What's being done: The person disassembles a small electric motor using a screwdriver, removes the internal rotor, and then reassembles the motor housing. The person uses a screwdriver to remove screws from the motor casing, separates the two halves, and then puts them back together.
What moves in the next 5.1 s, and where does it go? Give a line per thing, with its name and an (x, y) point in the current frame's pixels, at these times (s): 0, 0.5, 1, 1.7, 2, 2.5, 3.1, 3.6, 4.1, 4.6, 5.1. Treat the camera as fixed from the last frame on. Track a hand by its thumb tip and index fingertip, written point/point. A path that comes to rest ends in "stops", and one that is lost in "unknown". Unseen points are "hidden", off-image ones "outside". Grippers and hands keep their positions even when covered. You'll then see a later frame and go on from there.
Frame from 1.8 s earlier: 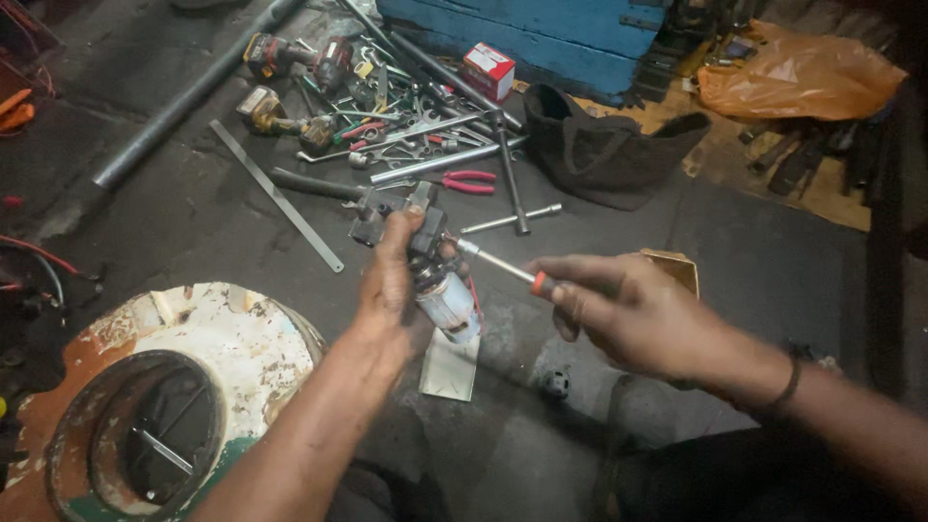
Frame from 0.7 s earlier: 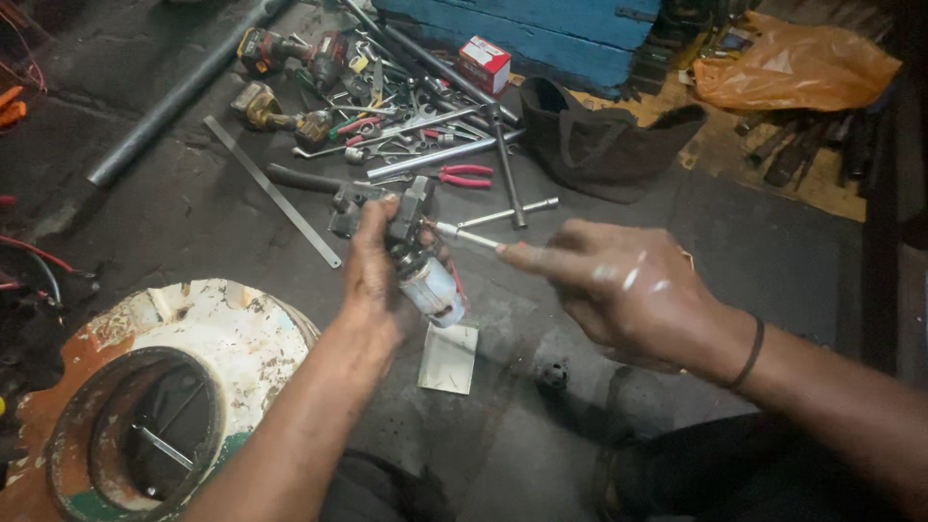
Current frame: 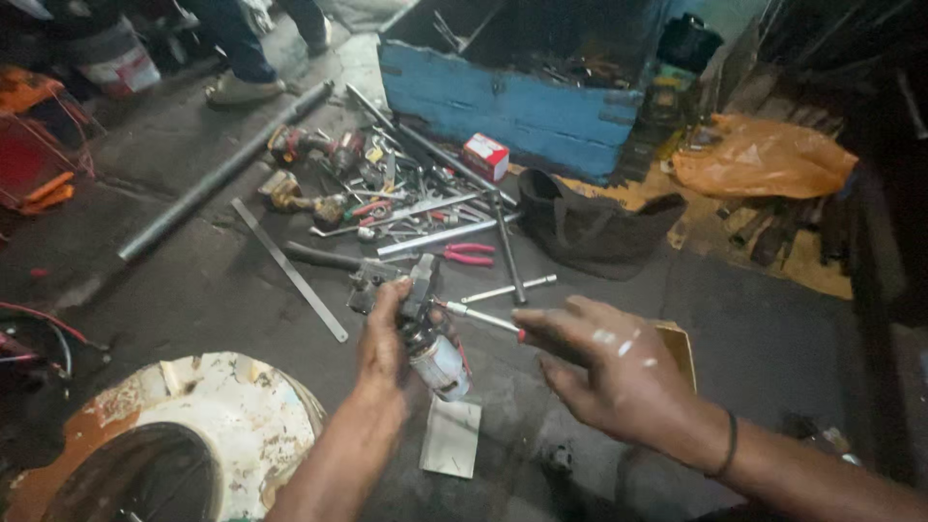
small electric motor with dark housing and silver can: (423, 328) (426, 327) (428, 331) (432, 335) (431, 336) (435, 338) (438, 340) (478, 366) (481, 370) stops
screwdriver with black and orange handle: (525, 335) (533, 337) (541, 345) (548, 353) (545, 357) (546, 363) (569, 350) (549, 344) (546, 350) stops
left hand: (404, 282)/(429, 302) (411, 288)/(428, 300) (419, 285)/(438, 302) (429, 290)/(435, 303) (433, 292)/(439, 306) (433, 290)/(442, 306) (427, 284)/(447, 307) (473, 308)/(483, 324) (480, 313)/(496, 331) (484, 313)/(498, 332) (481, 316)/(499, 339)
right hand: (550, 365)/(524, 319) (554, 332)/(528, 329) (580, 323)/(558, 348) (564, 335)/(555, 345) (548, 386)/(554, 359) (545, 360)/(546, 377) (559, 371)/(548, 355) (504, 345)/(506, 358) (501, 354)/(508, 364) (506, 361)/(519, 364) (510, 361)/(516, 365)

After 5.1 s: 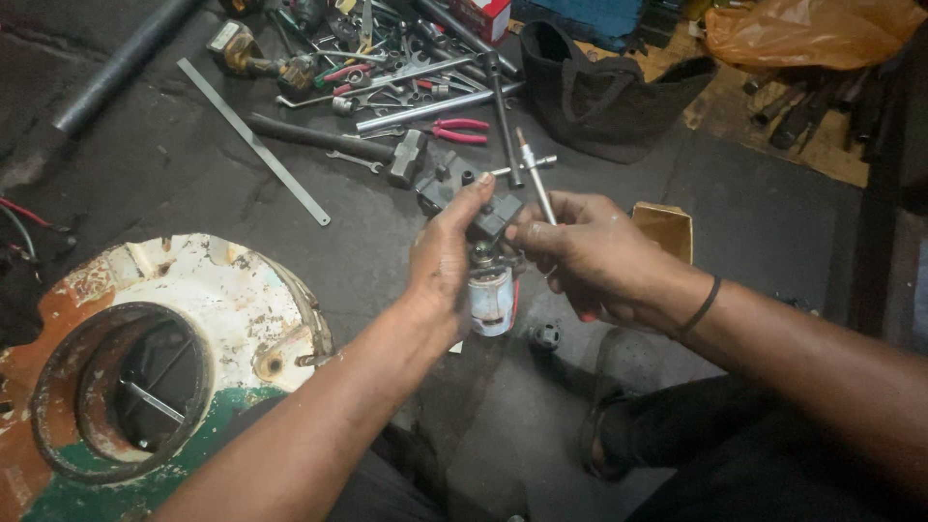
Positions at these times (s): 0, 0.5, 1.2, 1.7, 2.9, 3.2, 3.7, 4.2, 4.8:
small electric motor with dark housing and silver can: (484, 245) (471, 241) (425, 218) (416, 216) (458, 204) (434, 195) (437, 200) (435, 202) (446, 203)
screwdriver with black and orange handle: (554, 226) (553, 240) (540, 248) (507, 280) (599, 229) (564, 243) (550, 246) stops
left hand: (480, 183)/(499, 213) (472, 176)/(485, 198) (412, 141)/(429, 161) (399, 139)/(425, 155) (452, 132)/(469, 150) (405, 111)/(442, 153) (413, 109)/(450, 152) (423, 126)/(448, 153) (427, 130)/(454, 160)
right hand: (511, 235)/(519, 240) (520, 258)/(529, 261) (522, 253)/(506, 261) (475, 282)/(488, 288) (604, 251)/(591, 213) (581, 274)/(555, 221) (566, 274)/(532, 221) (569, 249)/(533, 238) (564, 268)/(526, 220)

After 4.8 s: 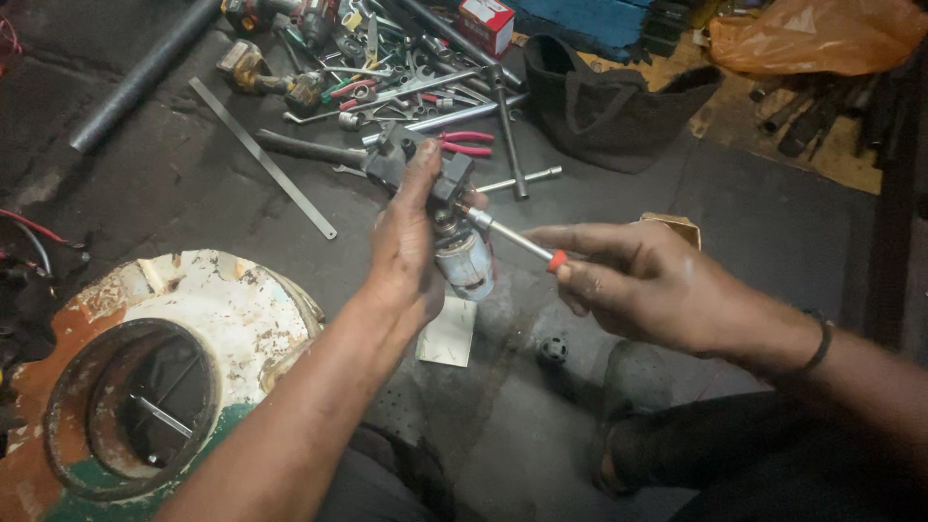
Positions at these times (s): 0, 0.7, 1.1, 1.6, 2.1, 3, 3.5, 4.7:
small electric motor with dark housing and silver can: (448, 218) (434, 210) (440, 212) (441, 206) (439, 215) (434, 222) stops
screwdriver with black and orange handle: (557, 261) (555, 240) (567, 232) (578, 230) (575, 238) (571, 249) (550, 238) (556, 221)
left hand: (429, 146)/(455, 175) (418, 141)/(444, 157) (428, 139)/(462, 175) (446, 151)/(449, 158) (440, 152)/(460, 182) (443, 154)/(454, 178) (426, 153)/(437, 171) (425, 156)/(444, 189)
right hand: (565, 282)/(528, 234) (611, 240)/(561, 216) (614, 243)/(578, 217) (624, 243)/(587, 211) (619, 256)/(580, 221) (590, 285)/(552, 229) (582, 278)/(550, 224) (591, 261)/(553, 235)

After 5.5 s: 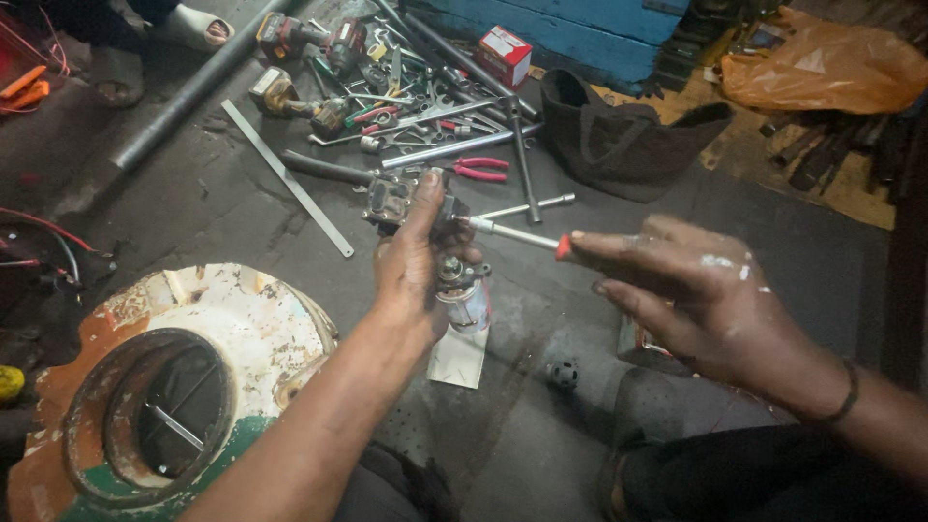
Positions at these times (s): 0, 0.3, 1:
right hand: (610, 295)/(580, 244) (639, 238)/(606, 216) (617, 233)/(593, 257)

